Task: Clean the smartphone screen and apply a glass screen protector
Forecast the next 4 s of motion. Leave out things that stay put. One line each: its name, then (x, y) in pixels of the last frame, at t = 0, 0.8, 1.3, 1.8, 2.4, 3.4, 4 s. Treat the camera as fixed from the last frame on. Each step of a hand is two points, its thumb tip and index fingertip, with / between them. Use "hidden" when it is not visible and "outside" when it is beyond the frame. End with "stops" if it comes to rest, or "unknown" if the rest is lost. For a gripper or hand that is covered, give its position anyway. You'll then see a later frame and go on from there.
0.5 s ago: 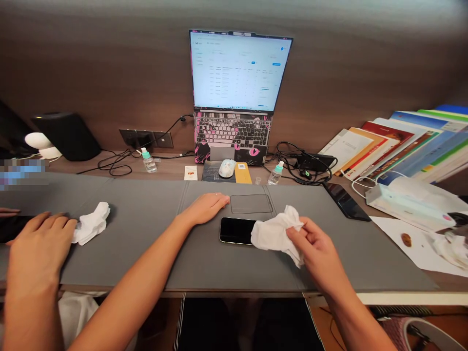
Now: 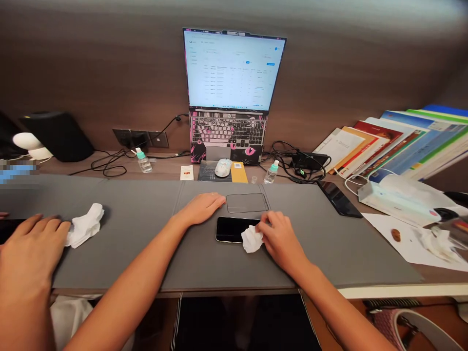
white tissue: (252, 239) (227, 242) (220, 227) (218, 221) (218, 232) (258, 235) (258, 228)
right hand: (268, 232)/(258, 233) (225, 259)/(222, 240) (203, 250)/(219, 222) (205, 250)/(216, 221) (208, 260)/(214, 227) (248, 255)/(250, 228) (256, 243)/(254, 226)

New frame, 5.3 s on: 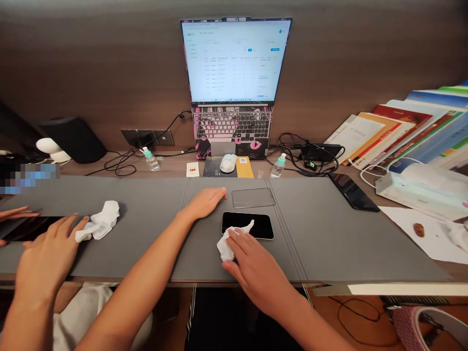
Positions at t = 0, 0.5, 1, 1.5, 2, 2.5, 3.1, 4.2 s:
white tissue: (230, 241) (270, 243) (267, 228) (269, 233) (270, 238) (267, 225) (234, 216) (239, 222)
right hand: (226, 263)/(224, 239) (266, 265)/(263, 238) (263, 238)/(261, 226) (274, 225)/(272, 223) (275, 238)/(266, 234) (268, 221)/(270, 230) (238, 212)/(236, 220) (246, 220)/(238, 224)

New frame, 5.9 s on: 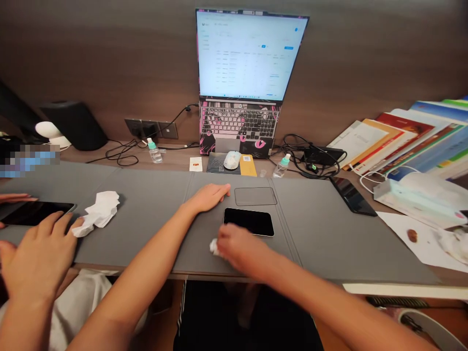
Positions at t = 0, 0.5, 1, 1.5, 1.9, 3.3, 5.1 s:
white tissue: (215, 247) (242, 212) (231, 232) (227, 231) (277, 230) (278, 213) (264, 214)
right hand: (222, 245)/(226, 253) (244, 209)/(244, 217) (235, 227)/(235, 235) (232, 230)/(233, 238) (281, 225)/(282, 237) (280, 207)/(281, 214) (266, 208)/(266, 214)

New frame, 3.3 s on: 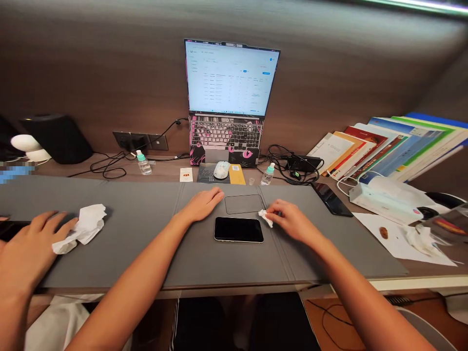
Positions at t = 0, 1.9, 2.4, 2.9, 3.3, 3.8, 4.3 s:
white tissue: (265, 217) (254, 219) (249, 241) (212, 238) (243, 240) (257, 223) (270, 210)
right hand: (266, 212)/(268, 218) (254, 213)/(255, 220) (249, 235)/(251, 245) (211, 234)/(212, 242) (242, 236)/(245, 246) (261, 218)/(259, 224) (273, 206)/(271, 211)

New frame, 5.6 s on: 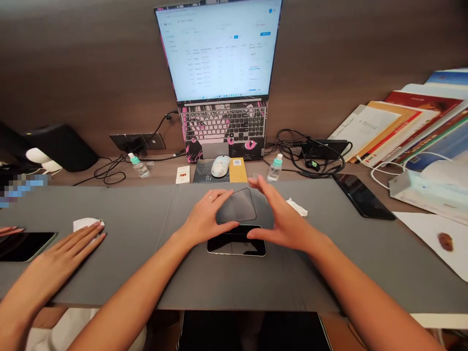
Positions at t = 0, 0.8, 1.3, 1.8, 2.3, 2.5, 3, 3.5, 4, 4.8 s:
glass screen protector: (235, 206) (235, 232) (231, 235) stops
left hand: (236, 220)/(236, 191) (212, 253)/(210, 205) (212, 253)/(214, 221) stops
right hand: (248, 232)/(259, 175) (259, 242)/(251, 209) (252, 246)/(244, 216) (252, 249)/(243, 216) (252, 248)/(243, 215) (251, 248)/(243, 216) (251, 249)/(244, 217) stops

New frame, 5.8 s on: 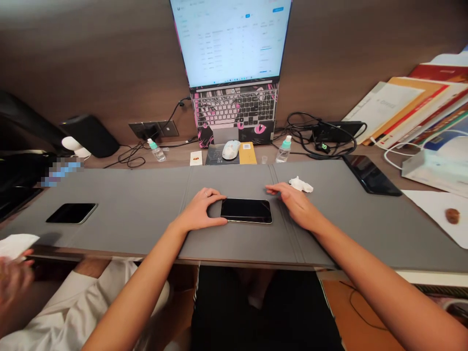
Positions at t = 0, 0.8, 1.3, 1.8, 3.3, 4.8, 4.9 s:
right hand: (283, 190)/(264, 189) (271, 203)/(268, 214) (249, 205)/(234, 212) (245, 206)/(225, 210) (283, 206)/(271, 214) (277, 207)/(268, 215) (277, 206)/(268, 214)

